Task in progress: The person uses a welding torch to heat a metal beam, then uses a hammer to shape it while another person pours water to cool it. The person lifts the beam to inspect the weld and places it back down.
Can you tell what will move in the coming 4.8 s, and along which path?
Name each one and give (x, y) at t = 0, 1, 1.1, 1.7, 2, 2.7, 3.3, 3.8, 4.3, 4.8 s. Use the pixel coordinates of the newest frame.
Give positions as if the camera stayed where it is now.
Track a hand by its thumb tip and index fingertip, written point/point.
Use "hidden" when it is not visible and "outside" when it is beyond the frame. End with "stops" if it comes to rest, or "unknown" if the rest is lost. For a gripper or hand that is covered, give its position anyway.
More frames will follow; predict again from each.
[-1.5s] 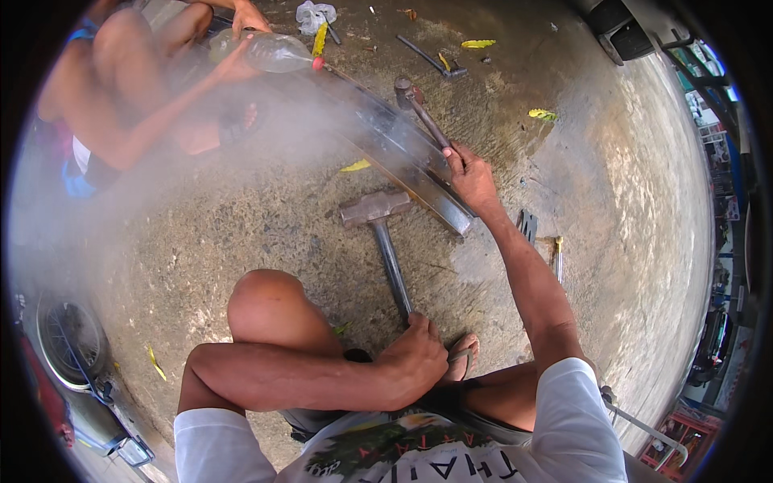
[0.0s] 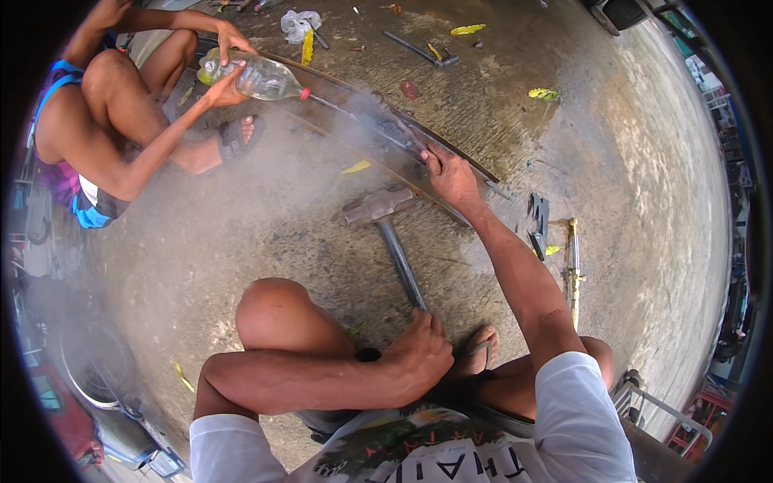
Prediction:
small hammer with metal handle: (405, 129) (407, 137) (403, 127) (397, 110) (396, 117) (398, 130) (389, 120) (386, 107) (381, 100) (358, 97)
right hand: (426, 151)/(430, 147) (431, 156)/(436, 153) (428, 148)/(433, 146) (418, 137)/(420, 134) (421, 140)/(426, 139) (416, 146)/(424, 144) (414, 136)/(419, 136) (410, 133)/(415, 133) (402, 121)/(410, 118) (383, 113)/(391, 111)

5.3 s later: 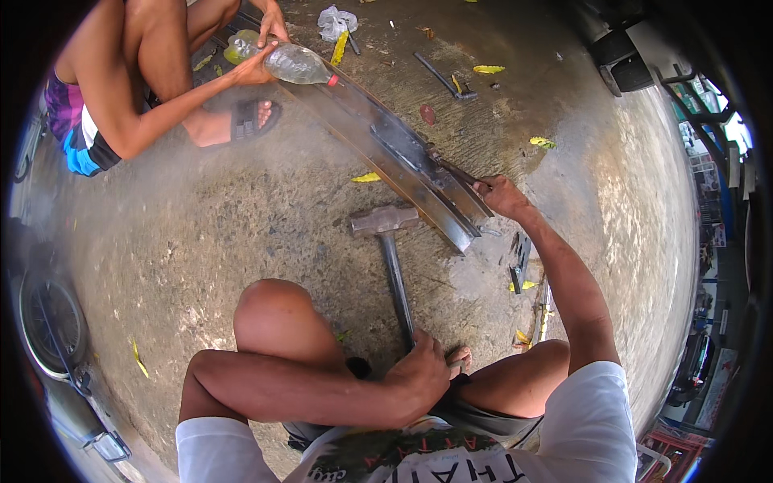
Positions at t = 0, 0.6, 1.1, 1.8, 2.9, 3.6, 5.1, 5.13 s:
small hammer with metal handle: (454, 170) (403, 123) (478, 198) (420, 140) (441, 156) (515, 260) (512, 267) (513, 267)
left hand: (420, 383)/(419, 369) (427, 366)/(451, 347) (427, 363)/(422, 351) (423, 352)/(422, 337) (425, 355)/(424, 342) (433, 368)/(430, 356) (420, 353)/(417, 347) (421, 353)/(417, 347)
right hand: (477, 184)/(479, 183) (421, 129)/(422, 125) (500, 202)/(500, 207) (442, 154)/(442, 149) (465, 171)/(465, 169) (544, 267)/(540, 263) (528, 276)/(532, 259) (528, 277)/(532, 261)

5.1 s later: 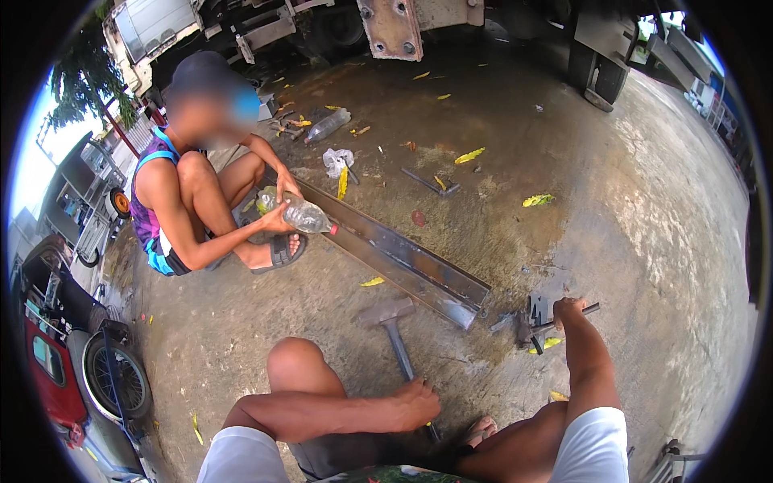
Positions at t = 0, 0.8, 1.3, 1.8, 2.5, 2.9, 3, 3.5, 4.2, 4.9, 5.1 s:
left hand: (421, 414)/(418, 409) (416, 412)/(414, 402) (418, 408)/(415, 401) (417, 408)/(414, 401) (421, 413)/(422, 399) (422, 409)/(419, 397) (421, 408)/(419, 398) (421, 408)/(418, 397) (416, 408)/(419, 394) stops

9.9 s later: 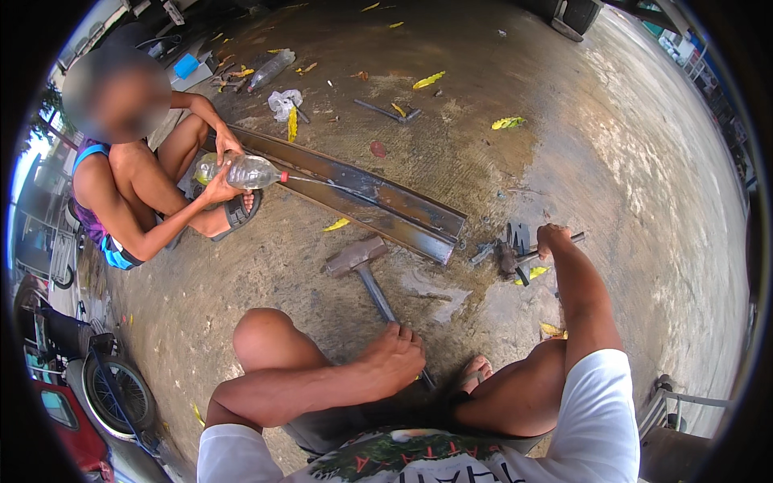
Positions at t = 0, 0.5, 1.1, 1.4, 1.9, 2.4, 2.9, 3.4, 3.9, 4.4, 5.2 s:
small hammer with metal handle: (528, 256) (526, 258) (520, 252) (494, 270) (517, 218) (491, 251) (513, 229) (515, 231) stops
right hand: (543, 260)/(546, 244) (540, 266)/(549, 250) (531, 265)/(544, 250) (492, 278)/(515, 256) (514, 226)/(536, 225) (490, 253)/(515, 243) (513, 235)/(536, 227) (527, 244)/(538, 233) (535, 248)/(540, 236) stops

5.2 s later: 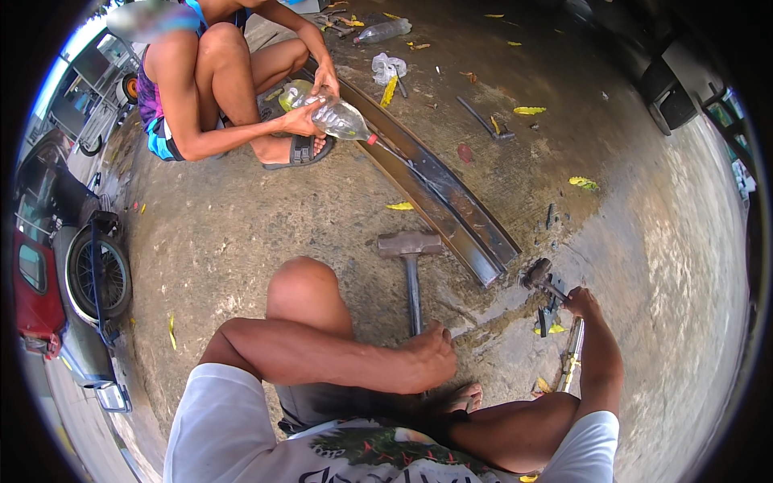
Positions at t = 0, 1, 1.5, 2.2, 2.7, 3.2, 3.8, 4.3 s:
long rusty steel beam: (413, 167) (413, 167) (413, 167) (413, 167) (415, 171) (416, 172) (413, 170) (431, 134)
left hand: (427, 368)/(427, 353) (427, 368)/(427, 352) (427, 367)/(426, 350) (423, 369)/(427, 352) (423, 376)/(426, 355) (413, 370)/(415, 351) (408, 364)/(410, 347) (415, 360)/(419, 346)
right hand: (562, 308)/(569, 299) (563, 307)/(570, 301) (562, 308)/(570, 299) (562, 311)/(570, 302) (482, 287)/(495, 279) (463, 273)/(463, 268) (464, 263)/(468, 257) (520, 225)/(526, 211)

